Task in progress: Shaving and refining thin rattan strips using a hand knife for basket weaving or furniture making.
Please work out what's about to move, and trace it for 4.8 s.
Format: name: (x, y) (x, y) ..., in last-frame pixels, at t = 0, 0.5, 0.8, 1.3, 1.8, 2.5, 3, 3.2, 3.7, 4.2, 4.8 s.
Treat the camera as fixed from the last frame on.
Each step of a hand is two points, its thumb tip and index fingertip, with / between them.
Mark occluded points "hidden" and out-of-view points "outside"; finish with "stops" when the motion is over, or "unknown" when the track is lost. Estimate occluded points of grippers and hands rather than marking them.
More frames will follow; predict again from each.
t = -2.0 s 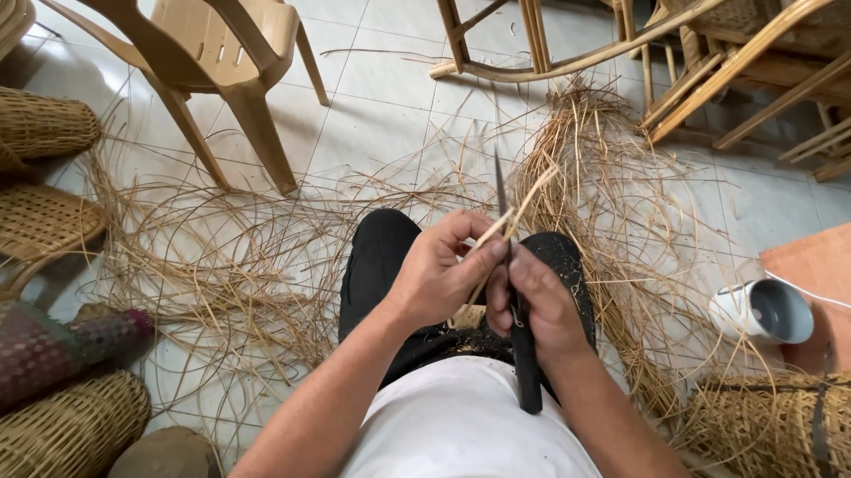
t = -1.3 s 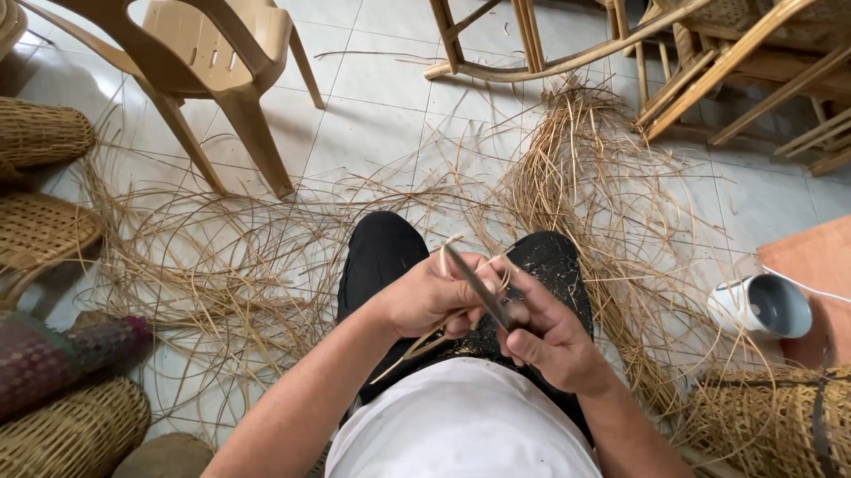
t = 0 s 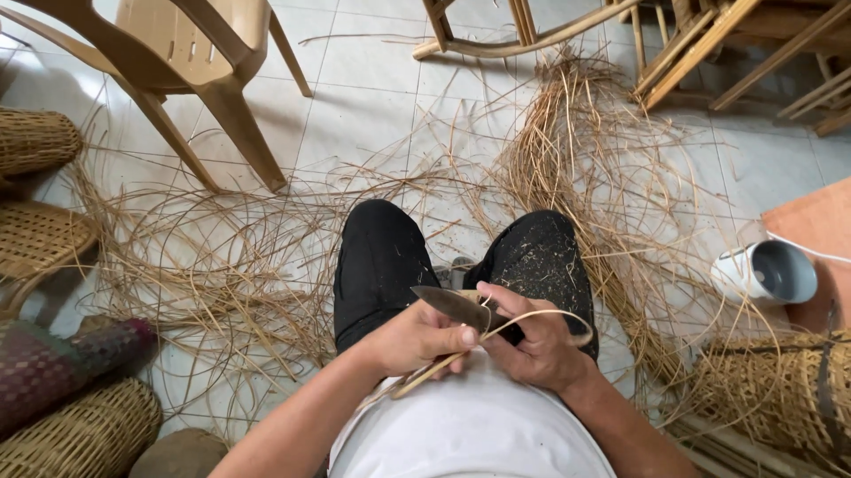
black-handled knife: (489, 320) (491, 326) (607, 288) (489, 359) (455, 319) (461, 374) (445, 359) (446, 351) (506, 319) (521, 252) (519, 286)
thin rattan strip: (476, 341) (435, 359) (410, 332) (489, 334) (464, 332) (424, 344) (422, 329) (429, 320) (416, 324) (469, 260) (470, 280)
left hand: (474, 335)/(471, 341) (422, 384)/(415, 412) (396, 345)/(403, 359) (467, 344)/(463, 346) (478, 352)/(476, 304) (409, 396)/(408, 401) (424, 377)/(423, 387) (436, 368)/(437, 381) (416, 348)/(400, 361) (473, 250)/(480, 264) (470, 301)/(461, 290)
right hand: (478, 337)/(479, 288) (484, 339)/(476, 286) (611, 274)/(599, 245) (494, 380)/(464, 319) (469, 340)/(453, 303) (459, 384)/(462, 320) (452, 372)/(438, 332) (451, 371)/(438, 306) (492, 344)/(488, 299) (500, 274)/(504, 287) (486, 271)/(478, 270)

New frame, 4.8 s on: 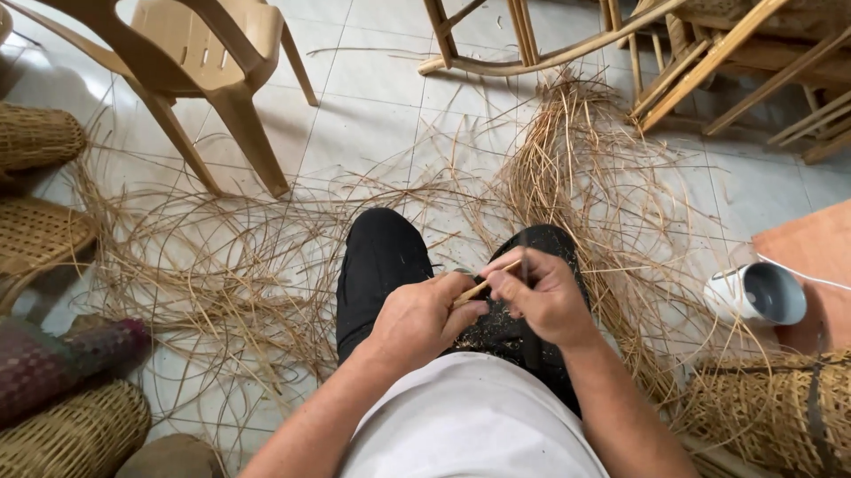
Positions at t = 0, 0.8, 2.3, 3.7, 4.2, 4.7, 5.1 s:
black-handled knife: (527, 295) (511, 327) (532, 322) (600, 174) (693, 161) (611, 224) (535, 282)
thin rattan strip: (479, 287) (474, 309) (384, 288) (318, 278) (605, 176) (570, 244) (531, 317)
left hand: (479, 308)/(469, 296) (458, 325)/(453, 349) (387, 351)/(364, 372) (132, 291)/(149, 271) (310, 299)/(323, 283) (309, 333)/(322, 323) (392, 330)/(375, 253)
right hand: (495, 279)/(486, 277) (511, 346)/(489, 282) (528, 353)/(530, 298) (567, 140)/(548, 117) (706, 79)/(707, 61) unknown

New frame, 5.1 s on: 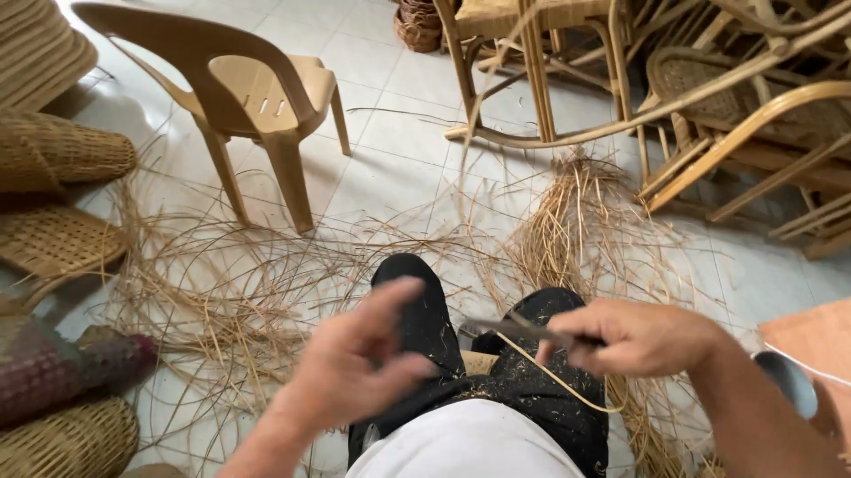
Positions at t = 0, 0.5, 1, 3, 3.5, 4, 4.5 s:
black-handled knife: (558, 339) (550, 366) (590, 202) hidden (450, 217) (585, 331) (546, 332)
thin rattan strip: (552, 372) (464, 321) (541, 310) (468, 283) (143, 353) (139, 271) (504, 343)
left hand: (418, 368)/(413, 291) (466, 347)/(440, 271) (529, 377)/(528, 319) (320, 421)/(318, 438) (180, 329)/(180, 321) (260, 379)/(243, 412) (485, 351)/(486, 380)
right hand: (574, 360)/(552, 365) (573, 392)/(543, 401) (562, 218)/(534, 201) unknown

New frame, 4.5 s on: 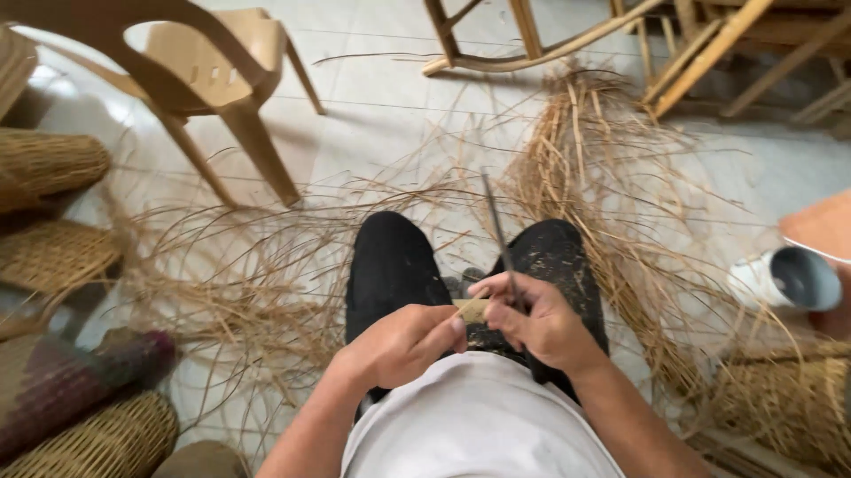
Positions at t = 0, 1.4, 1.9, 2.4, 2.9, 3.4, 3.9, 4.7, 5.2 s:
black-handled knife: (515, 285) (518, 325) (608, 265) (530, 319) (563, 334) (759, 256) (588, 308) (785, 268) (550, 318)
thin rattan strip: (472, 304) (523, 293) (528, 270) (549, 292) (518, 271) (453, 322) (546, 284) (455, 316) (546, 302)
left hand: (450, 316)/(459, 344) (479, 323)/(480, 324) (462, 318)/(474, 302) (486, 337)/(486, 345) (461, 328)/(459, 341) (400, 360)/(400, 370) (472, 335)/(469, 344) (387, 365)/(387, 376) (498, 331)/(499, 339)
right hand: (491, 308)/(481, 289) (537, 333)/(511, 290) (610, 271)/(597, 231) (542, 332)/(523, 298) (566, 340)/(528, 290) (753, 252)/(736, 210) (584, 300)/(562, 264) (811, 230)/(809, 196) (558, 326)/(531, 295)

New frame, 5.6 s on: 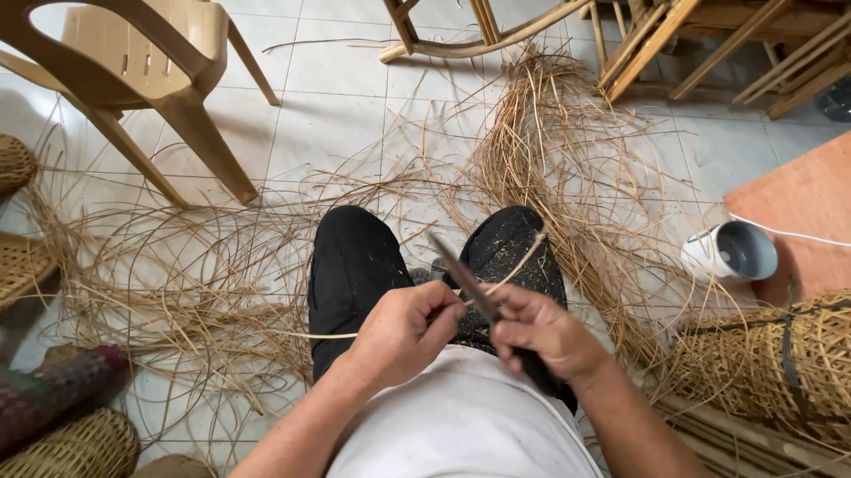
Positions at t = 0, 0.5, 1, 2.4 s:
black-handled knife: (492, 315) (703, 239) (483, 309) (652, 234)
thin rattan strip: (499, 285) (390, 291) (483, 275) (403, 305)
left hand: (455, 315)/(457, 325) (332, 352)/(333, 365) (454, 307)/(458, 301) (362, 353)/(363, 361)
right hand: (507, 321)/(485, 292) (728, 193)/(715, 174) (496, 324)/(469, 289) (648, 241)/(620, 214)

